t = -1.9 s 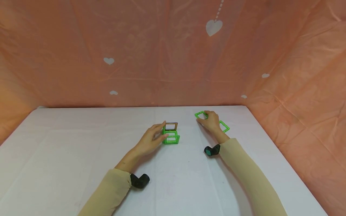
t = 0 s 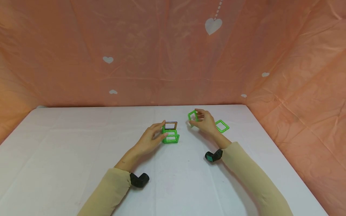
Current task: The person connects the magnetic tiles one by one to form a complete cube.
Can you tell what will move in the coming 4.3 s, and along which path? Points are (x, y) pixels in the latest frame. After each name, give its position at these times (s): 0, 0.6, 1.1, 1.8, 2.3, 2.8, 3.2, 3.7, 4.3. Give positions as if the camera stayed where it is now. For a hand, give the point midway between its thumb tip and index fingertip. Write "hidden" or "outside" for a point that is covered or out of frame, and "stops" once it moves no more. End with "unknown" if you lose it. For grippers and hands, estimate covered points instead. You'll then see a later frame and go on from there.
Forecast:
green square magnetic tile: (193, 118) (189, 121) (187, 124) (184, 128) (182, 131) (179, 132) stops
right hand: (191, 116) (187, 119) (185, 122) (182, 127) (180, 129) (177, 131) (176, 131) (178, 130) (192, 126)

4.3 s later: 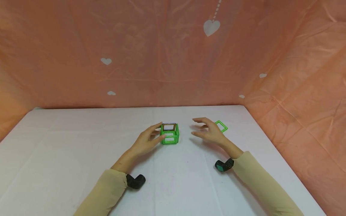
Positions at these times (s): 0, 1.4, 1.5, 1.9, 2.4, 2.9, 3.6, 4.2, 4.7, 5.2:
green square magnetic tile: (220, 127) (220, 127) (220, 127) (220, 127) (220, 126) (219, 126) (215, 126) (210, 125) (205, 124) (199, 125)
right hand: (191, 126) (215, 124) (216, 124) (218, 125) (219, 128) (219, 127) (215, 127) (209, 126) (205, 126) (199, 125)

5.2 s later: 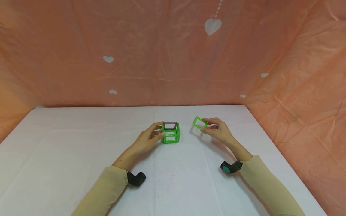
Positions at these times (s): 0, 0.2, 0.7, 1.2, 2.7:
green square magnetic tile: (200, 124) (198, 124) (192, 125) (186, 125) (173, 127)
right hand: (200, 124) (198, 125) (193, 127) (186, 127) (174, 129)

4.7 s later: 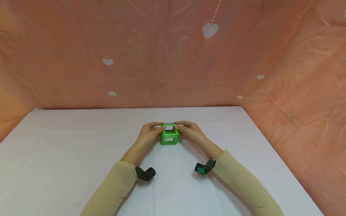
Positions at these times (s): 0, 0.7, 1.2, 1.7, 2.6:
left hand: (162, 126) (162, 126) (161, 125) (156, 126) (156, 130)
right hand: (173, 125) (173, 127) (175, 126) (181, 126) (182, 125)

